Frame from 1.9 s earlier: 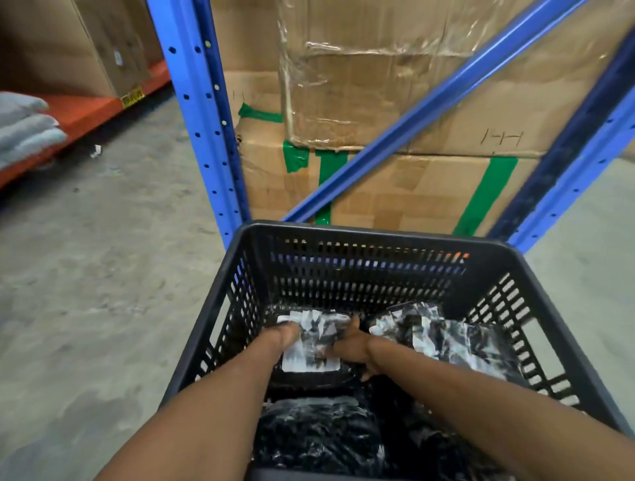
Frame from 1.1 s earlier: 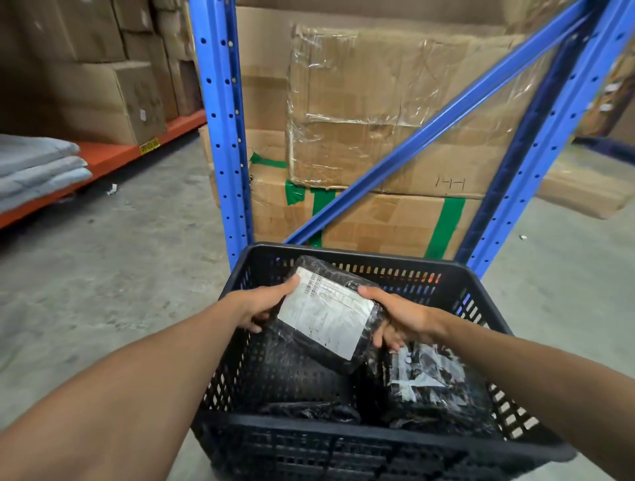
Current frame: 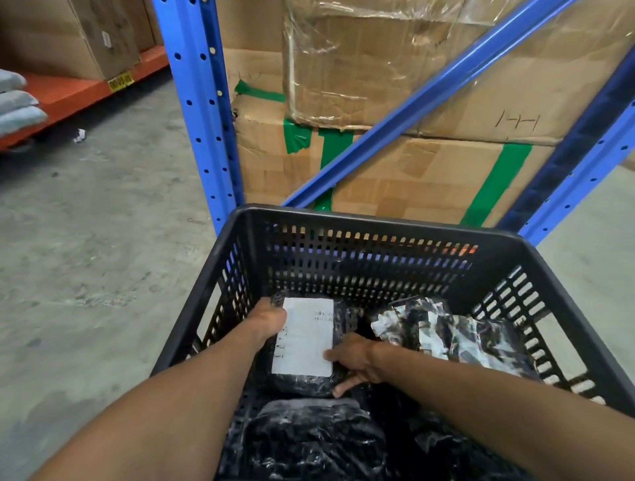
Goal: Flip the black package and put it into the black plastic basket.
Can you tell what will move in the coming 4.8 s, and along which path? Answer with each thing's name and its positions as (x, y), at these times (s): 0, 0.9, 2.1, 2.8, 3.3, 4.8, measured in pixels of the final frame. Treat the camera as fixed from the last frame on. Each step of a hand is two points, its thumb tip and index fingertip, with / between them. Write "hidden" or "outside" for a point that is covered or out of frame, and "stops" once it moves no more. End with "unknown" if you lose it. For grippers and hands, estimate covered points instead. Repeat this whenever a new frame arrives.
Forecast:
black package with white label: (306, 342) outside stops
black package with white label: (313, 438) (311, 442) (326, 320) (310, 341) (330, 433) (330, 433)
black package with white label: (476, 350) (476, 350) (476, 350) (476, 350) (476, 350) (326, 276)
left hand: (279, 312)/(272, 303) (296, 405)/(286, 428) (301, 287)/(289, 277) (280, 330)/(270, 300) (342, 308)/(339, 300) (300, 236)/(311, 241)
right hand: (320, 356)/(328, 355) (322, 407)/(331, 419) (356, 300)/(346, 306) (332, 347)/(328, 346) (401, 269)/(398, 279) (360, 307)/(347, 242)

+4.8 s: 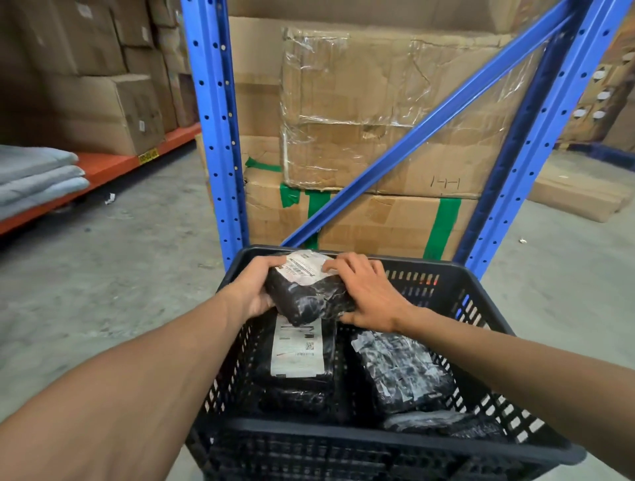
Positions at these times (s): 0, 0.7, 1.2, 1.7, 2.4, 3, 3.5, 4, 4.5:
black package with white label: (308, 288) (309, 308) (306, 320) (295, 325) (303, 330) (304, 338) stops
black package with white label: (401, 370) (401, 370) (401, 370) (401, 370) (401, 370) (401, 370) (399, 369) (348, 287) (293, 305)
left hand: (291, 264)/(300, 269) (296, 271)/(303, 267) (307, 304)/(296, 323) (284, 319)/(264, 304) (279, 321)/(260, 301) (367, 325)/(367, 328) (397, 344)/(374, 346) (343, 252)/(351, 278) (276, 289)/(289, 289)
right hand: (336, 316)/(324, 267) (322, 292)/(330, 271) (318, 306)/(337, 319) (316, 334)/(329, 338) (324, 340)/(333, 354) (391, 329)/(398, 330) (395, 355)/(405, 364) (373, 322)/(363, 286) (325, 282)/(339, 258)

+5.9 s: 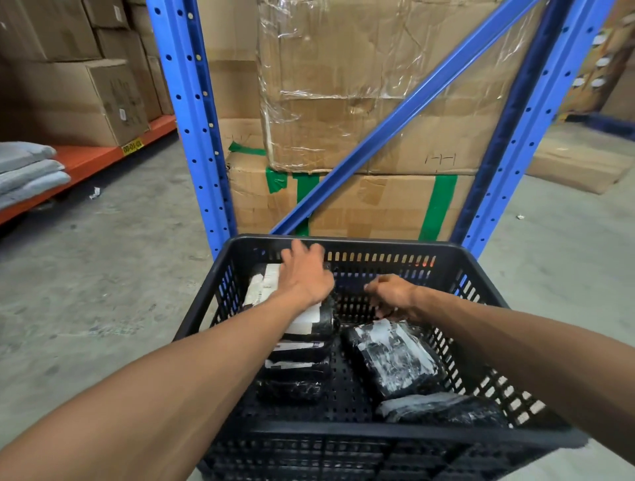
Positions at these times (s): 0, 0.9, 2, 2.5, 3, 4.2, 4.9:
black package with white label: (395, 358) (396, 355) (398, 315) (393, 341) (386, 347) (382, 377) (382, 377)
black package with white label: (442, 411) (442, 411) (442, 411) (442, 411) (442, 411) (440, 411) (425, 350)
left hand: (326, 270)/(320, 251) (380, 323)/(377, 353) (350, 305)/(379, 318) (373, 345)/(367, 335) (366, 351)/(355, 329) (414, 397)/(420, 412) (369, 303)/(377, 319)
right hand: (368, 286)/(365, 294) (396, 341)/(407, 336) (409, 304)/(410, 311) (415, 337)/(409, 337) (408, 367)/(406, 349) unknown

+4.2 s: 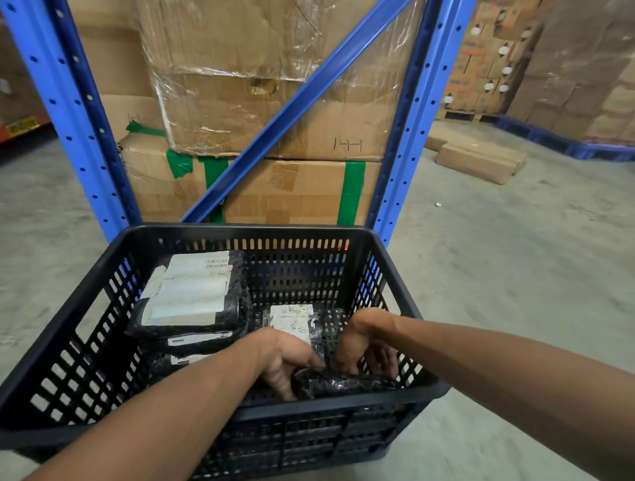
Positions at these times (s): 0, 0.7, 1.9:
black package with white label: (342, 384) (327, 328) (293, 321)
left hand: (324, 375)/(326, 388) (280, 288)/(288, 303) (281, 329)/(247, 306)

